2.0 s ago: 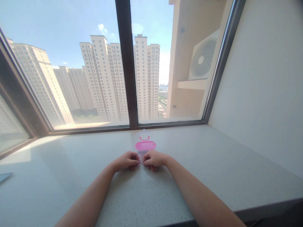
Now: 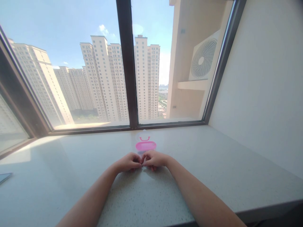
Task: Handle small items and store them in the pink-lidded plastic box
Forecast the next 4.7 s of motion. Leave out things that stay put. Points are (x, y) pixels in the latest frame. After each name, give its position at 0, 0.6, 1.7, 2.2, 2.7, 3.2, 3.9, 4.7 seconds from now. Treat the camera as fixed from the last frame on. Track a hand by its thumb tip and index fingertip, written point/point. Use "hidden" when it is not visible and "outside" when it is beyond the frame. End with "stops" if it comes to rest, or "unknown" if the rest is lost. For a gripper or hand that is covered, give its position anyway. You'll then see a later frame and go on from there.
small dark ring-shaped item: (142, 165) (142, 164) (143, 164) (143, 162) (137, 142) (140, 143) stops
left hand: (141, 166)/(140, 167) (141, 165)/(140, 166) (142, 164)/(142, 166) (143, 162)/(143, 164) (137, 144)/(137, 145) (139, 144)/(140, 145) (136, 139)/(134, 142) (130, 155)/(130, 156)

